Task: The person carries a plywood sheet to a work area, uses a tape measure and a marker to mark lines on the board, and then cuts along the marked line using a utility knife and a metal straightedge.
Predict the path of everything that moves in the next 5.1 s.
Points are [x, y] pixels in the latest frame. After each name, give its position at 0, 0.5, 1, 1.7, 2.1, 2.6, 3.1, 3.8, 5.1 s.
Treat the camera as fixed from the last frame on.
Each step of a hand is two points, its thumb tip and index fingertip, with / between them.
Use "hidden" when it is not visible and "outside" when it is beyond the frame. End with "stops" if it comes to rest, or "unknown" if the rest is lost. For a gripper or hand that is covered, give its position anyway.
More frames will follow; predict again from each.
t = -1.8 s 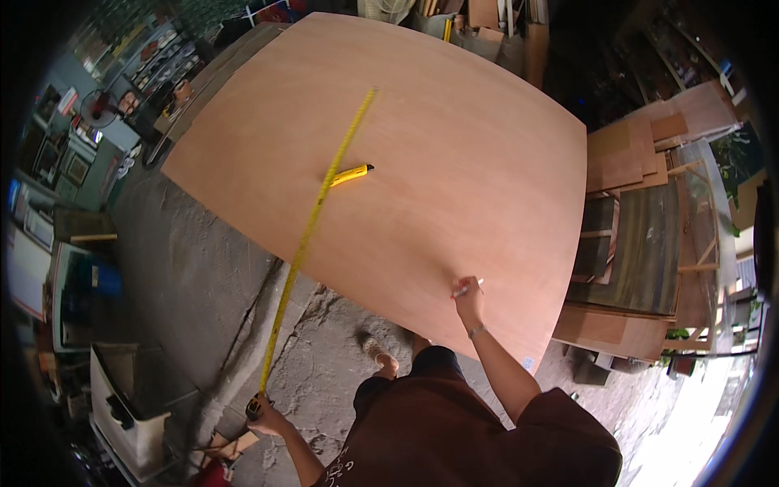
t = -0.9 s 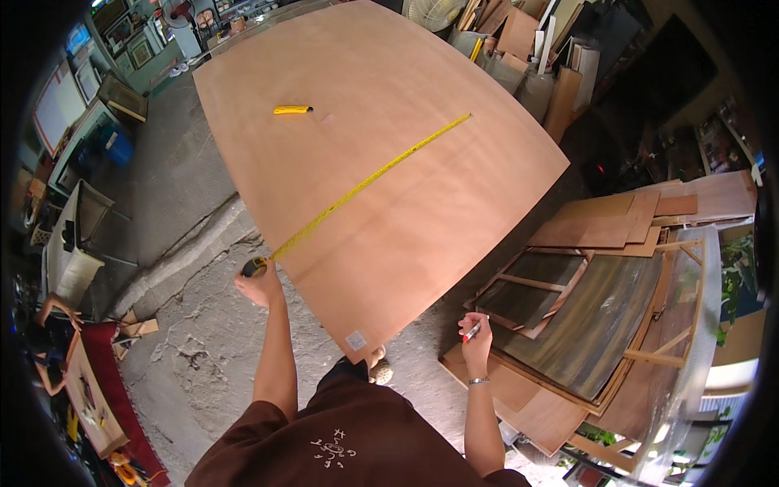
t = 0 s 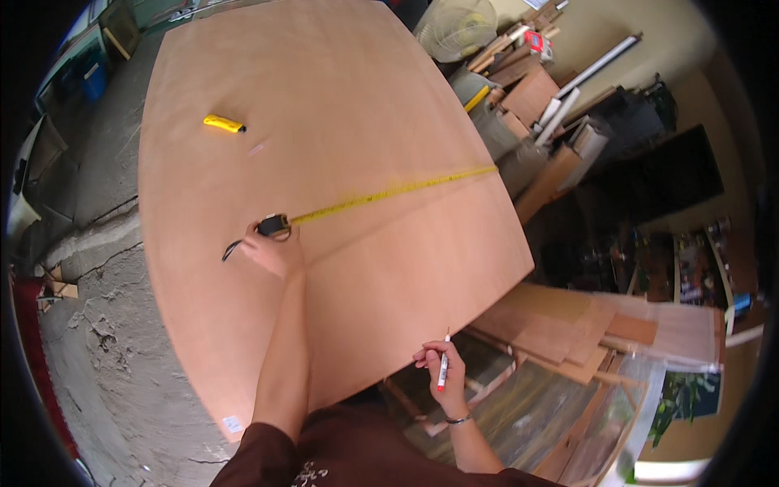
black and yellow tape measure: [273, 226] [248, 221] [206, 237] [212, 231] [205, 236] [193, 249] [193, 247] [195, 246] [230, 367]
white marker with red end: [443, 365] [455, 248] [394, 204] [334, 193] [316, 199] [285, 215] [283, 214] [285, 213] [362, 332]
left hand: [287, 221]/[253, 224] [264, 212]/[232, 215] [223, 232]/[194, 233] [230, 224]/[203, 229] [218, 232]/[190, 235] [209, 243]/[178, 244] [209, 242]/[179, 244] [208, 241]/[176, 242] [243, 360]/[210, 363]
right hand: [430, 351]/[425, 346] [450, 238]/[433, 238] [377, 199]/[378, 196] [316, 194]/[316, 194] [297, 204]/[296, 205] [268, 217]/[265, 220] [268, 216]/[267, 220] [270, 215]/[268, 220] [345, 334]/[341, 333]

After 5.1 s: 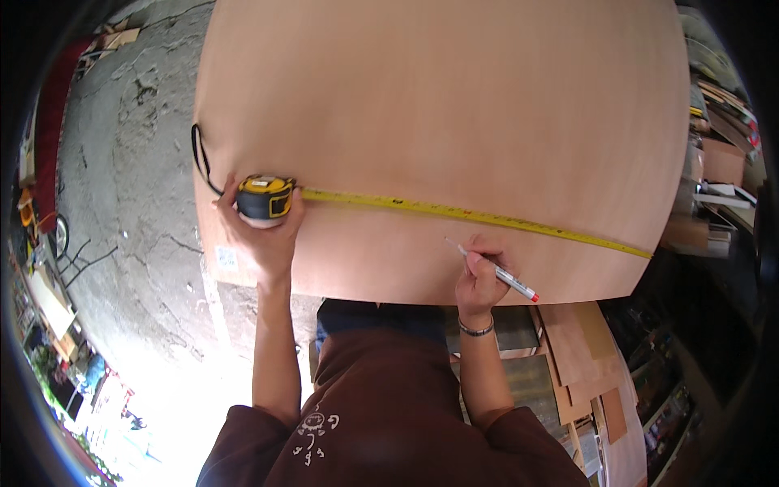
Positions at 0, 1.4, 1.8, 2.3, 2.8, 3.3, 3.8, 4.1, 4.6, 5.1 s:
black and yellow tape measure: [265, 197] [266, 207] [267, 203] [267, 200] [263, 212] [268, 324] [310, 264] [201, 280] [110, 317] [84, 284]
white marker with red end: [503, 275] [450, 248] [451, 243] [452, 243] [520, 241] [555, 257] [558, 272] [509, 311] [185, 268] [104, 206]
right hand: [477, 258]/[473, 252] [425, 220]/[420, 222] [425, 215]/[421, 217] [425, 214]/[421, 217] [508, 210]/[506, 191] [539, 243]/[547, 247] [543, 262]/[556, 259] [484, 297]/[503, 294] [177, 269]/[187, 265] [98, 207]/[103, 198]

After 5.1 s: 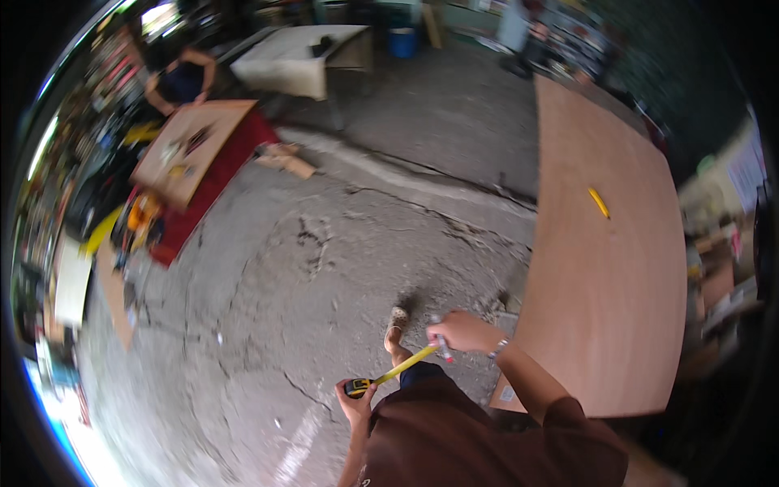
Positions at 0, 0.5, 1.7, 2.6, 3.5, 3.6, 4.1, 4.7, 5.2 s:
black and yellow tape measure: [358, 387] [315, 280] [562, 143] [581, 137] stops
white marker with red end: [443, 345] [521, 237] [605, 252] [600, 104] [587, 88] [586, 89] [583, 104] [574, 127] [568, 137]
translucent marker cap: hidden [616, 211] hidden [578, 113] [576, 96] [577, 96] [577, 91] hidden hidden
left hand: [375, 382]/[352, 380] [319, 269]/[311, 275] [557, 149]/[567, 142] [576, 117]/[574, 120] [570, 104]/[574, 108] [571, 104]/[573, 108] [573, 114]/[573, 120] [562, 128]/[558, 129] [563, 147]/[559, 140]
right hand: [434, 343]/[437, 339] [518, 227]/[521, 221] [599, 250]/[606, 254] [603, 114]/[596, 122] [585, 95]/[583, 105] [584, 96]/[581, 106] [587, 109]/[577, 117] [663, 154]/[653, 162] [594, 213]/[602, 226]

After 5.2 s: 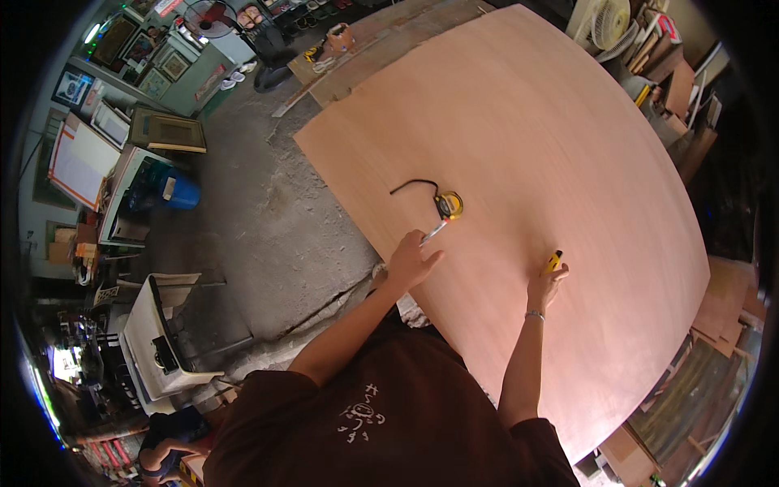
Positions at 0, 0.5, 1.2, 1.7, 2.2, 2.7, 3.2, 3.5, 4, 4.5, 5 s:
black and yellow tape measure: [449, 205] [426, 160] [375, 73] stops
white marker with red end: [433, 231] [426, 151] [365, 60] [365, 60] [365, 60] [365, 60] [365, 60] hidden hidden hidden hidden
yellow utility knife: [553, 263] [510, 281] [449, 248] [423, 247] [440, 377] [445, 394] [426, 406] [453, 397] [453, 396] [450, 400] [448, 402]
long rusty metal straightedge: [359, 51] [359, 51] [380, 40] [426, 49] [559, 242] [547, 312] [551, 304] [574, 297] [569, 299] [552, 293] [573, 293]
left hand: [440, 252]/[424, 237] [431, 178]/[419, 152] [318, 98]/[309, 99] [340, 131]/[337, 135] [457, 304]/[449, 292] [451, 309]/[450, 296] [531, 323]/[566, 288] [569, 297]/[602, 264] [575, 291]/[611, 262] unknown
right hand: [539, 263]/[558, 266] [497, 285]/[509, 284] [437, 255]/[446, 255] [418, 243]/[419, 255] [440, 368]/[435, 370] [441, 389]/[436, 393] [426, 399]/[422, 402] [457, 389]/[452, 390] stops

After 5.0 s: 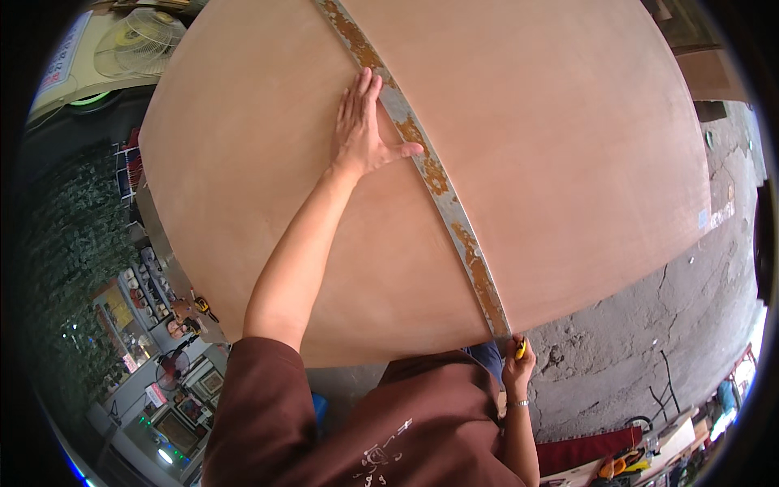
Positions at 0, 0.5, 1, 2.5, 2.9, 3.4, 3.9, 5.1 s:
yellow utility knife: [521, 348] [521, 351] [555, 366] [526, 354] [584, 366] [584, 358] [572, 295] [367, 8]
long rusty metal straightedge: [422, 152] [421, 149] [431, 170] [427, 158] [432, 169] [434, 165] [428, 141] [416, 98]
left hand: [421, 151]/[376, 75] [423, 152]/[379, 76] [423, 151]/[380, 77] [424, 155]/[378, 77] [437, 174]/[400, 116] [444, 200]/[409, 126] [460, 214]/[418, 134] [471, 219]/[431, 139]
right hand: [511, 340]/[510, 340] [513, 342]/[512, 342] [540, 357]/[543, 356] [513, 350]/[519, 344] [579, 371]/[591, 350] [581, 370]/[585, 340] [575, 291]/[569, 280] [370, 12]/[375, 11]

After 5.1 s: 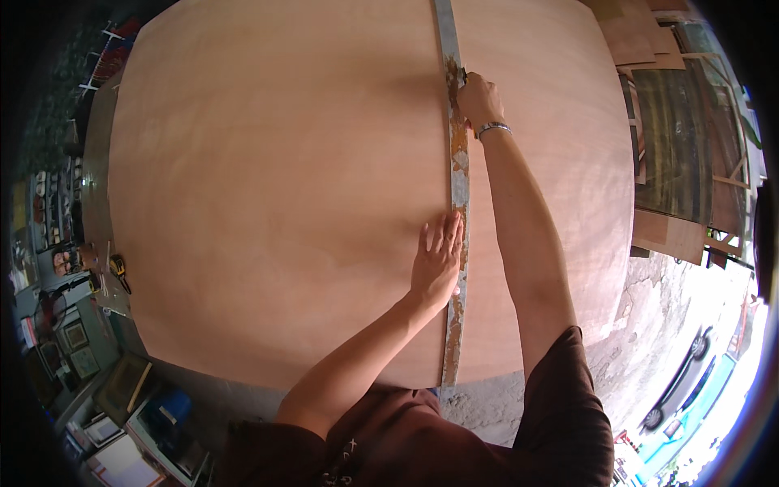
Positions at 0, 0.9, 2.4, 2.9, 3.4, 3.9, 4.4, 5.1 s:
yellow utility knife: [464, 83] [470, 242] [478, 98] [461, 76] [465, 164] [461, 309] [453, 378] [474, 78]
long rusty metal straightedge: [460, 183] [459, 200] [457, 202] [458, 195] [458, 209] [457, 229] [456, 249] [458, 197]
right hand: [466, 89]/[465, 88] [469, 250]/[472, 234] [478, 113]/[480, 107] [462, 79]/[460, 79] [469, 173]/[468, 159] [460, 321]/[469, 301] [452, 391]/[462, 373] [474, 85]/[470, 83]

